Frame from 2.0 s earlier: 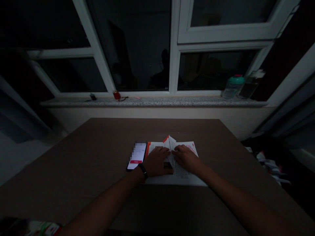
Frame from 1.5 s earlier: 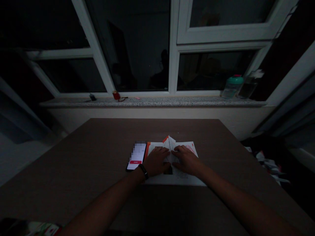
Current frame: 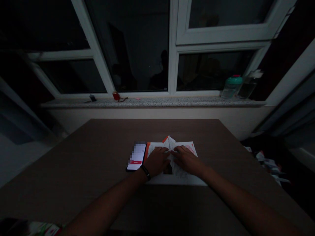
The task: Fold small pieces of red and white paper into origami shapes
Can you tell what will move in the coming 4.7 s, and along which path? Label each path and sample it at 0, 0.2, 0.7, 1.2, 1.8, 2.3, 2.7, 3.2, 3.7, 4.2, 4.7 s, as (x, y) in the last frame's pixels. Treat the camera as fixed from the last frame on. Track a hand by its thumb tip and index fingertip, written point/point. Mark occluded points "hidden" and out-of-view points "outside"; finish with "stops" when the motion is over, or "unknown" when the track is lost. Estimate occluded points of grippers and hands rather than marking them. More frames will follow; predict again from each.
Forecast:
left hand: (169, 161)/(172, 154) (169, 160)/(173, 154) (171, 165)/(172, 154) (174, 173)/(174, 154) (173, 169)/(173, 154) (172, 168)/(172, 157) (166, 154)/(170, 158) (168, 164)/(169, 157) (167, 163)/(170, 156) (165, 156)/(171, 157) (166, 166)/(171, 155)
right hand: (176, 160)/(170, 153) (175, 159)/(169, 153) (175, 160)/(170, 154) (175, 170)/(170, 153) (174, 161)/(172, 155) (177, 156)/(173, 156) (177, 153)/(171, 155) (177, 155)/(172, 156) (176, 162)/(172, 156) (177, 155)/(172, 157) (178, 169)/(172, 158)

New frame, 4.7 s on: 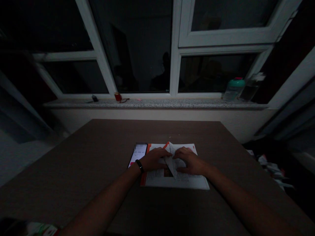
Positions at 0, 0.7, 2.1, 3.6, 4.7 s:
left hand: (167, 168)/(172, 156) (164, 161)/(171, 157) (166, 157)/(164, 158) (164, 161)/(168, 157) (171, 167)/(170, 155)
right hand: (179, 171)/(173, 159) (179, 172)/(172, 158) (175, 158)/(179, 159) (180, 160)/(174, 157) (175, 166)/(173, 156)

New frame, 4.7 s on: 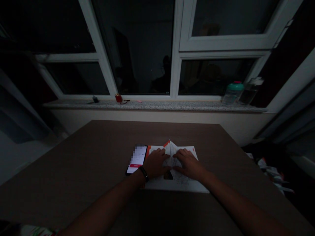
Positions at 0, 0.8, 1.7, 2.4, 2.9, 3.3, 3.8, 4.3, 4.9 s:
folded red and white paper: (171, 155) (170, 159) (170, 157) (172, 156) (172, 153) (171, 152) (169, 151) (169, 149) (174, 153)
left hand: (171, 170)/(170, 158) (168, 165)/(170, 162) (168, 165)/(169, 160) (174, 170)/(173, 161) (171, 167)/(172, 158) (171, 166)/(171, 156) (166, 162)/(169, 155) (169, 161)/(170, 154) (175, 172)/(177, 156)
right hand: (175, 168)/(173, 158) (174, 168)/(171, 158) (178, 161)/(175, 159) (180, 160)/(178, 155) (180, 160)/(178, 161) (179, 163)/(175, 160) (178, 164)/(174, 163) (179, 165)/(172, 158) (181, 161)/(176, 155)

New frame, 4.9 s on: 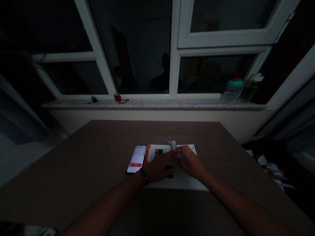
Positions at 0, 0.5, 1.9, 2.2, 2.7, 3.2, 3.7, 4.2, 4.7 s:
folded red and white paper: (174, 151) (172, 154) (171, 157) stops
left hand: (175, 171)/(177, 154) (171, 161)/(168, 161) (172, 167)/(172, 159) (173, 169)/(173, 158) (173, 168)/(173, 159) (167, 161)/(173, 157) (164, 159)/(171, 158) (165, 160)/(171, 159) (175, 175)/(174, 157)
right hand: (180, 159)/(175, 154) (179, 163)/(174, 158) (175, 167)/(174, 159) (175, 168)/(174, 160) (176, 165)/(173, 160) (181, 162)/(174, 159) (182, 160)/(177, 159) (181, 161)/(175, 161) (177, 170)/(174, 160)

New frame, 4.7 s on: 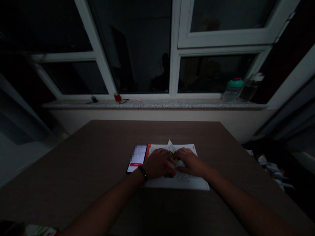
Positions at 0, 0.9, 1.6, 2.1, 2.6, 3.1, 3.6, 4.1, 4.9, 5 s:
left hand: (175, 175)/(175, 157) (172, 164)/(173, 156) (171, 161)/(172, 161) (171, 161)/(174, 159) (170, 160)/(173, 159) (171, 163)/(174, 161) (175, 169)/(176, 165) (179, 175)/(180, 168) (181, 181)/(183, 167) (181, 181)/(182, 167)
right hand: (177, 169)/(174, 160) (176, 170)/(172, 158) (174, 151)/(174, 157) (174, 150)/(175, 156) (178, 153)/(175, 153) (177, 153)/(174, 151) (179, 152)/(177, 150) (180, 153)/(178, 150) (182, 154)/(178, 150) (182, 154)/(178, 150)

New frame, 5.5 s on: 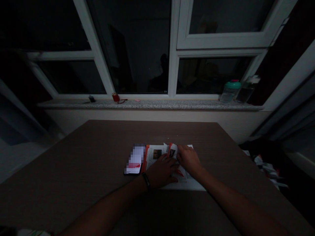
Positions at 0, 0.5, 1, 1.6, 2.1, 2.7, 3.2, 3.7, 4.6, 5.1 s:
left hand: (179, 182)/(180, 168) (175, 175)/(176, 164) (173, 175)/(175, 163) (170, 175)/(173, 163) (171, 179)/(173, 163) (172, 181)/(172, 165) (170, 182)/(172, 169) (169, 184)/(171, 171) stops
right hand: (180, 154)/(178, 152) (179, 153)/(179, 151) (180, 156)/(172, 155) (178, 159)/(172, 159) (179, 161)/(171, 159) (177, 160)/(173, 160) (177, 161)/(171, 160) (179, 160)/(171, 160) (181, 161)/(171, 160) (175, 157)/(171, 158)

